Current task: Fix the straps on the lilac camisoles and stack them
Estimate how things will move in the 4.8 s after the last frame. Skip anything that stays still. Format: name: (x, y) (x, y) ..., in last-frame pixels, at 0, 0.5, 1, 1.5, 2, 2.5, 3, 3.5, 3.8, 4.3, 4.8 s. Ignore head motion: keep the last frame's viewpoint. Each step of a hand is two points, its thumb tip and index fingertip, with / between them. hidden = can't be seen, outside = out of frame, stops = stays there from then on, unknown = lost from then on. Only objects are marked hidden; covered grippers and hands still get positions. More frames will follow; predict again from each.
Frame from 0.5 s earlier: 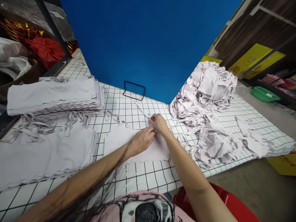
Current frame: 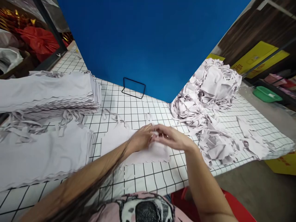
left hand: (154, 138)/(158, 132) (155, 137)/(156, 129) (154, 136)/(155, 132) (153, 136)/(156, 132) (155, 137)/(158, 135) (157, 139)/(159, 127) (152, 130)/(154, 131) (150, 131)/(151, 133) (149, 135)/(148, 134) (150, 137)/(147, 138) (149, 137)/(146, 139)
right hand: (156, 139)/(148, 132) (156, 130)/(160, 133) (157, 137)/(162, 139) (157, 129)/(160, 134) (160, 142)/(163, 147) (160, 133)/(161, 137) (155, 129)/(156, 132) (152, 131)/(152, 131) (152, 132)/(153, 134) (149, 134)/(149, 135) (149, 135)/(148, 136)

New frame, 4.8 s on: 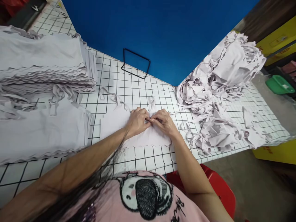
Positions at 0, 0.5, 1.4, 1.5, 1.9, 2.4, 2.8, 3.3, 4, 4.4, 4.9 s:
left hand: (151, 122)/(148, 123) (151, 122)/(148, 123) (150, 122)/(148, 123) (151, 122)/(148, 123) (150, 122)/(148, 123) (151, 122)/(149, 123) (151, 122)/(150, 123) (153, 122)/(151, 123) (154, 122)/(152, 123) (153, 123)/(150, 122) (157, 126)/(158, 114)
right hand: (151, 120)/(151, 121) (151, 120)/(151, 121) (151, 120)/(151, 121) (151, 120)/(151, 121) (151, 120)/(151, 122) (152, 120)/(152, 121) (155, 118)/(154, 122) (154, 116)/(154, 121) (159, 112)/(156, 114) (151, 96)/(151, 97) (154, 97)/(153, 96)

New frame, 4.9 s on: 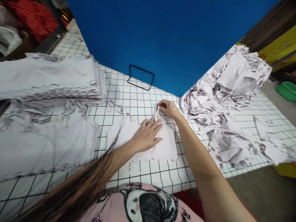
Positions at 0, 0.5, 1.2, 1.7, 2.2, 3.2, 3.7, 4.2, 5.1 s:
left hand: (162, 138)/(163, 125) (137, 131)/(140, 124) (136, 134)/(140, 123) (128, 133)/(139, 120) (124, 130)/(134, 114) (133, 128)/(132, 128) (129, 128)/(131, 130) (131, 135)/(128, 133) (131, 134)/(127, 136)
right hand: (159, 108)/(158, 107) (124, 111)/(130, 113) (138, 127)/(135, 127) (128, 136)/(133, 134) (139, 150)/(143, 152) (134, 124)/(138, 126) (132, 128)/(128, 125) (134, 129)/(135, 130) (132, 131)/(134, 133)

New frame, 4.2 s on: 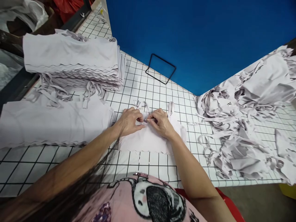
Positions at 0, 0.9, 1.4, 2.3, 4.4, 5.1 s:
lilac camisole: (151, 136) (151, 135) (150, 135) (152, 136) (156, 145) (156, 145)
right hand: (148, 120)/(149, 122) (146, 122)/(147, 124) (146, 123)/(147, 125) (140, 95)/(143, 96) outside/(168, 217) (166, 190)/(169, 177)

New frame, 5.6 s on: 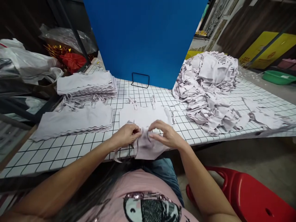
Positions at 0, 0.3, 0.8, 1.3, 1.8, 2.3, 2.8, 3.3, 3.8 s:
lilac camisole: (148, 144) (148, 137) (120, 136) (123, 142) (134, 132) (141, 126) (144, 140) (146, 140) (150, 144)
left hand: (142, 133)/(138, 136) (138, 117)/(135, 122) (115, 107)/(113, 110) (120, 133)/(111, 137) (119, 119)/(123, 116) (115, 112)/(116, 116) (127, 146)/(122, 137) (125, 141)/(117, 143) (127, 144)/(121, 142)
right hand: (150, 137)/(147, 133) (145, 123)/(142, 123) (144, 136)/(143, 132) (134, 144)/(134, 140) (145, 104)/(150, 108) (174, 111)/(174, 113) (165, 152)/(167, 139) (173, 148)/(174, 151) (177, 153)/(175, 151)

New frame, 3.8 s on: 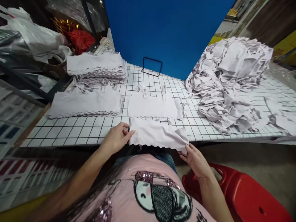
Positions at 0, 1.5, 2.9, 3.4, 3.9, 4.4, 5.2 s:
lilac camisole: (158, 134) (185, 116) (154, 105) (154, 105) (154, 105) (153, 105) (151, 104)
right hand: (184, 146)/(182, 144) (283, 62)/(250, 85) (180, 116)/(184, 121) (173, 109)/(174, 104) (173, 115)/(174, 110) (177, 115)/(176, 112) (180, 102)/(178, 106)

